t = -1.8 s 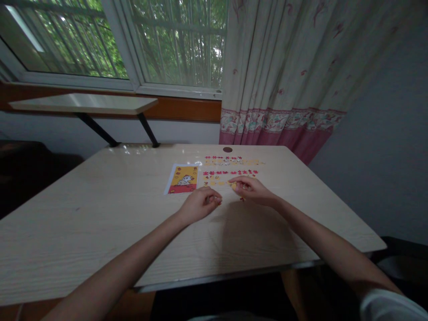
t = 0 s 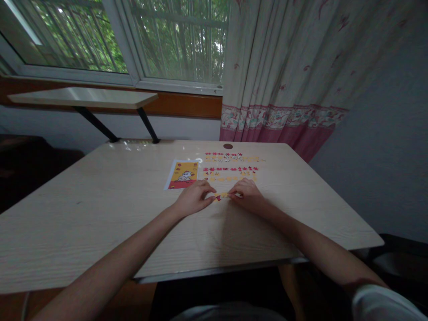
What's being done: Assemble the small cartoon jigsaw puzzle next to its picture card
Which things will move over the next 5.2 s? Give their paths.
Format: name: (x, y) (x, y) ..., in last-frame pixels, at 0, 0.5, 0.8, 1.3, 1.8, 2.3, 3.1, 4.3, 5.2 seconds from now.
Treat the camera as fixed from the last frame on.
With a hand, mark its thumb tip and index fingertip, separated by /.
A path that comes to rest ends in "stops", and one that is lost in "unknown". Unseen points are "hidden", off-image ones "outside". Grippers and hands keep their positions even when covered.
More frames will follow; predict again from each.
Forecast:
yellow puzzle piece: hidden hidden hidden hidden (234, 179) (234, 179) (234, 179) (235, 179) (227, 194)
left hand: (214, 197)/(216, 193) (216, 197)/(217, 195) (215, 199)/(220, 197) (214, 199)/(219, 197) (214, 200)/(214, 194) (215, 200)/(216, 194) (215, 200)/(216, 194) (214, 201)/(214, 195) (224, 196)/(224, 197)
right hand: (229, 195)/(230, 195) (229, 196)/(229, 196) (228, 196)/(229, 196) (230, 199)/(226, 198) (244, 197)/(242, 193) (243, 195)/(241, 193) (242, 196)/(242, 194) (236, 179)/(235, 177) (227, 193)/(229, 191)

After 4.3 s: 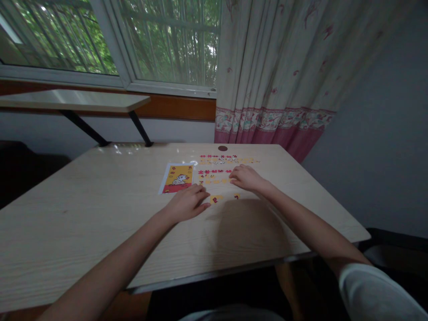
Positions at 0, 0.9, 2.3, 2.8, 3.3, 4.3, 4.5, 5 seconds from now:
yellow puzzle piece: (231, 181) (222, 197) (225, 190) (223, 197) stops
left hand: (210, 204)/(210, 198) (219, 199)/(220, 199) (212, 192)/(214, 193) (211, 200)/(213, 196) (211, 201)/(213, 197) (217, 207)/(219, 202) (216, 207)/(220, 202) (214, 206)/(218, 199)
right hand: (232, 181)/(231, 179) (223, 196)/(224, 193) (227, 193)/(226, 187) (227, 199)/(225, 194) (225, 199)/(224, 197) (231, 197)/(229, 195) (228, 198)/(227, 197) (236, 196)/(234, 193)

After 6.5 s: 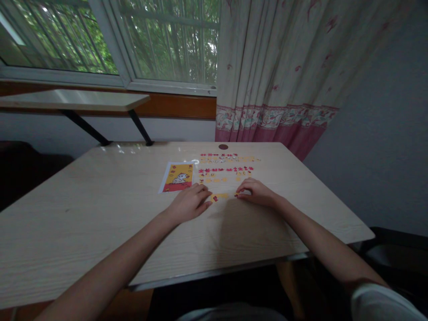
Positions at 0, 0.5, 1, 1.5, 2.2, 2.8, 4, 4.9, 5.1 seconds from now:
yellow puzzle piece: (214, 180) (214, 180) (214, 180) (215, 180) (219, 182) (225, 183) (221, 192) (229, 193) (229, 194)
yellow puzzle piece: hidden hidden (248, 178) (249, 178) (245, 181) (240, 183) (235, 192) stops
left hand: (211, 202)/(212, 196) (200, 188)/(197, 186) (196, 188)/(194, 187) (214, 180)/(213, 183) (214, 182)/(218, 185) (222, 182)/(226, 183) (218, 194)/(222, 194) (223, 199)/(228, 197) (222, 199)/(229, 197)
right hand: (238, 197)/(237, 195) (239, 194)/(238, 193) (253, 177)/(251, 177) (252, 179)/(250, 179) (246, 181)/(245, 183) (242, 183)/(241, 184) (238, 193)/(238, 194) stops

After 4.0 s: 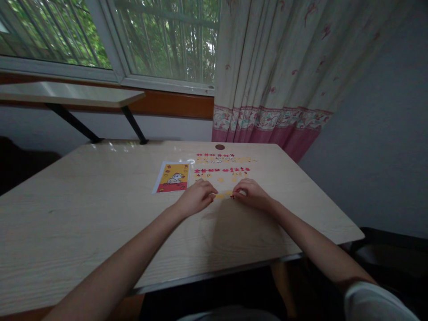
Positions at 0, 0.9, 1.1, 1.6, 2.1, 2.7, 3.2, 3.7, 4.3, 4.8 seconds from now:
yellow puzzle piece: (217, 193) (225, 194) stops
left hand: (214, 195)/(218, 195) (219, 200)/(224, 198) (218, 200)/(225, 198) (219, 201)/(223, 199) (218, 201)/(226, 198) (220, 201)/(226, 198) (203, 192)/(207, 192) (206, 200)/(209, 196) stops

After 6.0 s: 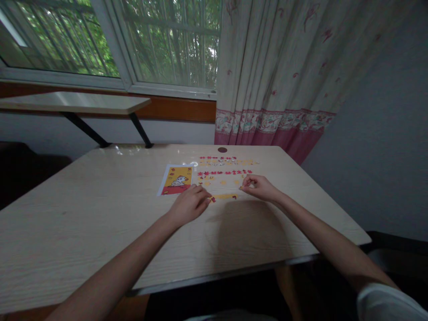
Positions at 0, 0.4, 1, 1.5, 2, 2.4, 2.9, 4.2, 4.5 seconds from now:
yellow puzzle piece with red patch: (201, 185) (201, 185) (201, 185) (201, 185) (201, 185) (201, 184) (201, 184) (225, 194) (227, 195)
left hand: (209, 200)/(211, 199) (204, 197)/(205, 196) (204, 196)/(204, 195) (203, 196)/(204, 196) (202, 194)/(202, 195) (197, 192)/(198, 189) (198, 187)/(200, 184) (223, 193)/(223, 194) (225, 196)/(225, 195)
right hand: (243, 188)/(244, 187) (246, 188)/(245, 187) (244, 194)/(244, 191) (244, 192)/(245, 189) (247, 189)/(246, 188) (247, 189)/(245, 188) (247, 189)/(246, 188) (228, 199)/(227, 189) (230, 199)/(227, 191)

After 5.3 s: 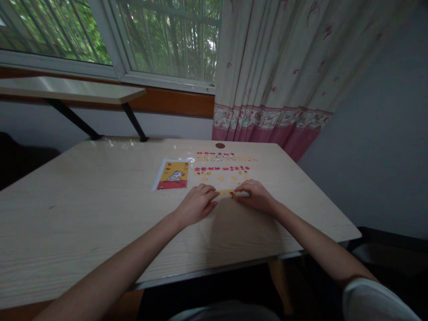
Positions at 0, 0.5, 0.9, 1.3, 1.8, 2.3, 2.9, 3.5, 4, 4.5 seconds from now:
yellow puzzle piece with small mark: hidden hidden hidden hidden (240, 186) (241, 187) (240, 190) (233, 198) stops
left hand: (216, 202)/(220, 195) (215, 204)/(220, 196) (215, 204)/(220, 196) (212, 199)/(215, 192) (202, 194)/(205, 191) stops
right hand: (236, 198)/(234, 193) (235, 197)/(235, 195) (235, 197)/(233, 197) (236, 194)/(234, 193) (243, 187)/(239, 183) (243, 188)/(241, 186) (241, 190)/(243, 188) (236, 199)/(233, 195) (234, 200)/(234, 198) (235, 200)/(233, 199)

